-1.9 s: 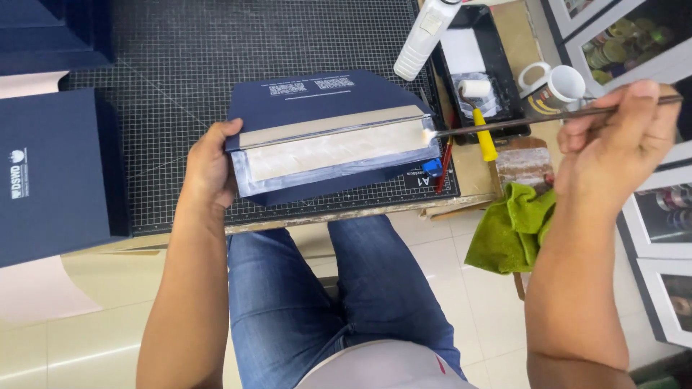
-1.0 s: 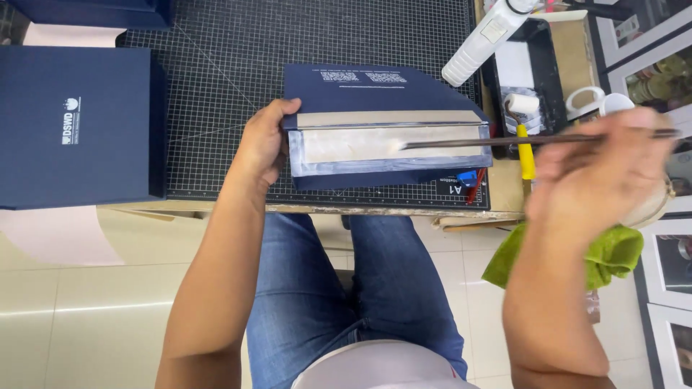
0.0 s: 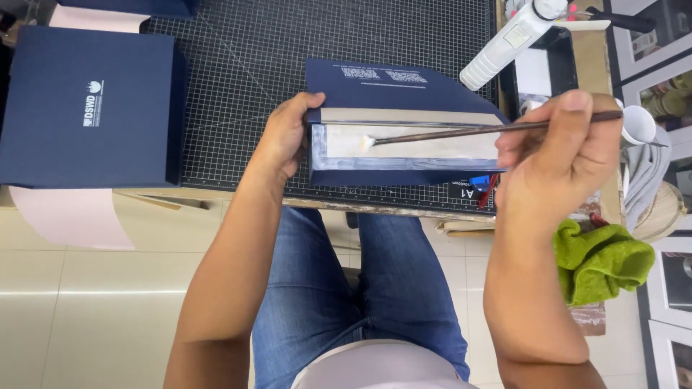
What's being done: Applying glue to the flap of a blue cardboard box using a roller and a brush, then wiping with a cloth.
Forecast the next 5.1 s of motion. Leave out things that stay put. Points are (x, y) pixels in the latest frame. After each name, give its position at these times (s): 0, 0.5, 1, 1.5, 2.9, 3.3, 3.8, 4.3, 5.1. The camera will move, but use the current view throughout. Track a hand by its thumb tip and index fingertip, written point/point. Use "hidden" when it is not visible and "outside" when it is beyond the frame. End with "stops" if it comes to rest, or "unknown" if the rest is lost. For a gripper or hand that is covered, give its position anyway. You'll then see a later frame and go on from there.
navy blue cardboard box with QR codes: (402, 121) (396, 122) (388, 124) (395, 122) (396, 123) (398, 123) (403, 126) stops
long thin glue brush: (492, 129) (465, 117) (428, 110) (459, 111) (449, 152) (450, 156) (536, 156) (630, 165) (547, 133)
right hand: (569, 99)/(541, 115) (550, 89)/(522, 104) (506, 75)/(478, 96) (529, 79)/(505, 97) (521, 124)/(499, 137) (523, 130)/(498, 144) (626, 127)/(594, 146) outside/(685, 169) (648, 113)/(627, 120)

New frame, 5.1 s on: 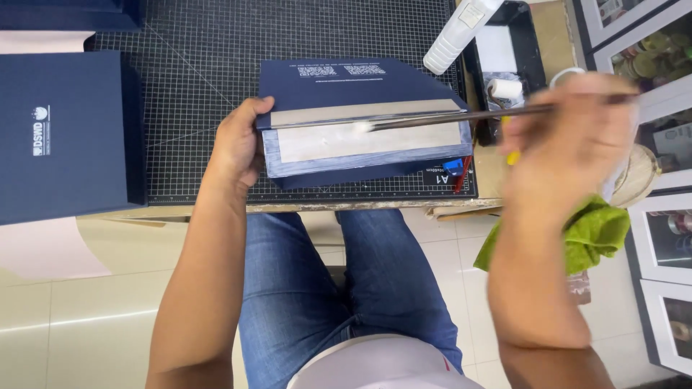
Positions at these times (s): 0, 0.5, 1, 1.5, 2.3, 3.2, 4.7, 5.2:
navy blue cardboard box with QR codes: (363, 120) (362, 120) (362, 120) (359, 122) (359, 123) (358, 122) (324, 120) (327, 118)
long thin glue brush: (497, 113) (564, 110) (559, 118) (613, 123) (540, 197) (583, 219) hidden hidden
green cloth: (584, 234) (584, 234) (584, 234) (584, 234) (584, 234) (584, 234) (584, 234) (627, 226)
left hand: (270, 98)/(274, 106) (270, 99)/(275, 106) (269, 99)/(273, 105) (269, 100)/(272, 107) (264, 100)/(266, 110) (263, 101)/(263, 111) (253, 100)/(266, 99) unknown
right hand: (589, 84)/(572, 93) (668, 93)/(630, 100) (658, 86)/(634, 105) outside/(654, 117) (584, 236)/(562, 217) (643, 252)/(606, 234) (605, 217)/(603, 227) (564, 222)/(562, 237)

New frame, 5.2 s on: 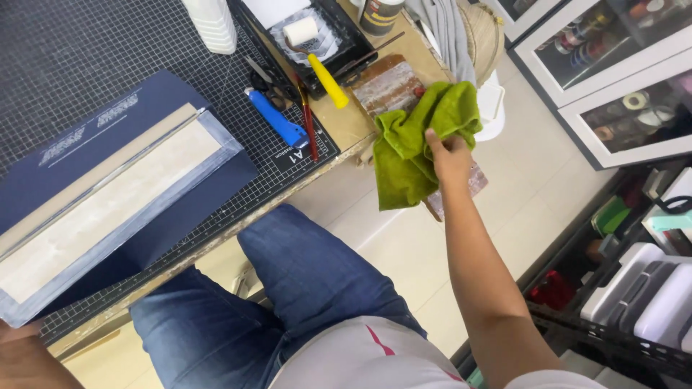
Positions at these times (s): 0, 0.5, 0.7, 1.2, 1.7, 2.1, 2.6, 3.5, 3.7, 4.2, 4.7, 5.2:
navy blue cardboard box with QR codes: (106, 192) (107, 190) (111, 191) (122, 187) (123, 182) (126, 176) (113, 176) (108, 179) (109, 178) stops
green cloth: (422, 143) (458, 134) (461, 150) (320, 192) (281, 181) (299, 201) (316, 180) (329, 182) (304, 180) (275, 179) (314, 182) (317, 197)
right hand: (432, 129)/(443, 140) (537, 115)/(538, 115) (572, 94)/(562, 106) (239, 123)/(230, 113) (240, 126)/(226, 118) (298, 167)/(270, 170) (330, 152)/(331, 152) (334, 132)/(350, 137) (299, 121)/(313, 130) (246, 117)/(251, 114) (293, 145)/(319, 157) (318, 158)/(333, 159)

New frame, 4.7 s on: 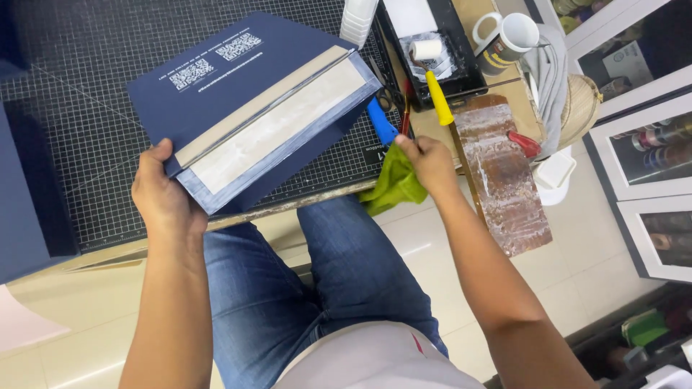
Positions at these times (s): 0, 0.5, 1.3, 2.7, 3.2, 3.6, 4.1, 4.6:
navy blue cardboard box with QR codes: (259, 112) (262, 113) (259, 109) (270, 97) (220, 101) (220, 116) (226, 118) (231, 120)
green cloth: (396, 182) (412, 192) (379, 165) (326, 205) (311, 228) (348, 220) (361, 227) (343, 214)
left hand: (166, 144)/(172, 143) (167, 144)/(173, 142) (170, 143)/(176, 141) (194, 140)/(197, 122) (182, 152)/(167, 131) (226, 175)/(219, 173) (259, 175)/(252, 174) (281, 176)/(263, 164)
right hand: (395, 142)/(410, 161) (430, 156)/(441, 161) (388, 92)/(391, 97) (246, 223)/(248, 221) (336, 198)/(324, 191) (400, 171)/(410, 162) (445, 158)/(457, 180) (347, 186)/(354, 180)

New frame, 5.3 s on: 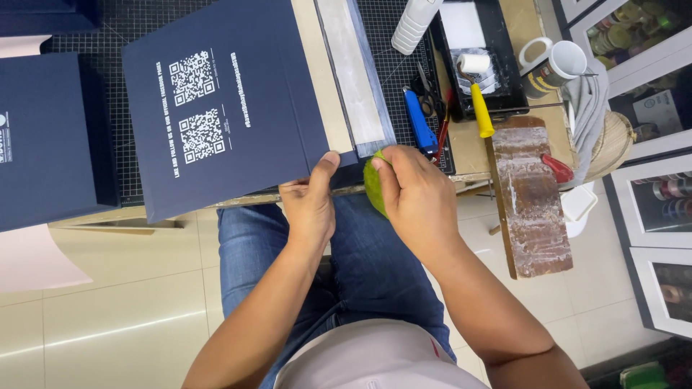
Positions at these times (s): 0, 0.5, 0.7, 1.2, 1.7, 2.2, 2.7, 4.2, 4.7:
navy blue cardboard box with QR codes: (276, 97) (272, 97) (273, 94) (283, 93) (268, 88) (235, 79) (300, 89) (314, 100) (294, 107)
green cloth: (374, 184) (359, 179) (362, 178) (514, 199) (541, 207) (560, 207) stops
left hand: (334, 154)/(316, 141) (333, 150)/(317, 139) (331, 149)/(316, 138) (326, 149)/(311, 171) (291, 147)/(290, 164) (198, 120)/(204, 119) (195, 125)/(207, 97) (188, 144)/(211, 120) (167, 151)/(185, 115)
right hand: (373, 161)/(383, 160) (355, 163)/(363, 158) (362, 164)/(364, 160) (572, 171)/(576, 173) (600, 201)/(619, 211) (634, 224)/(639, 226) (526, 165)/(531, 171) (424, 191)/(439, 169) (428, 178)/(434, 161)

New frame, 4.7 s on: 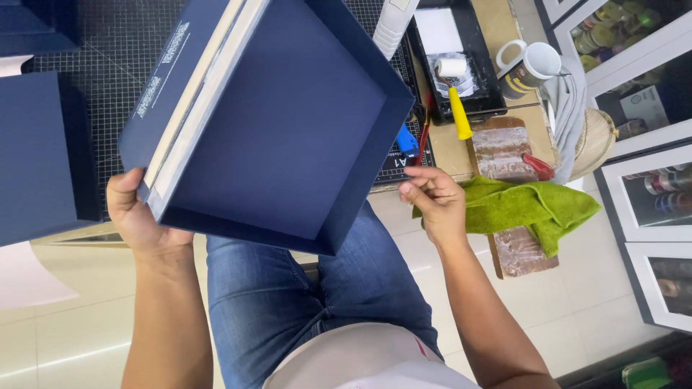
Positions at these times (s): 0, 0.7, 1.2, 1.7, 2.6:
navy blue cardboard box with QR codes: (265, 121) (263, 123) (262, 122) (267, 116) (281, 113)
left hand: (136, 170)/(155, 134) (138, 167)/(155, 128) (135, 168)/(153, 127) (142, 174)/(162, 140) (193, 195)/(209, 171)
right hand: (403, 186)/(409, 169) (431, 175)/(442, 138) (418, 184)/(427, 142) (398, 186)/(405, 172) (453, 119)/(432, 124)

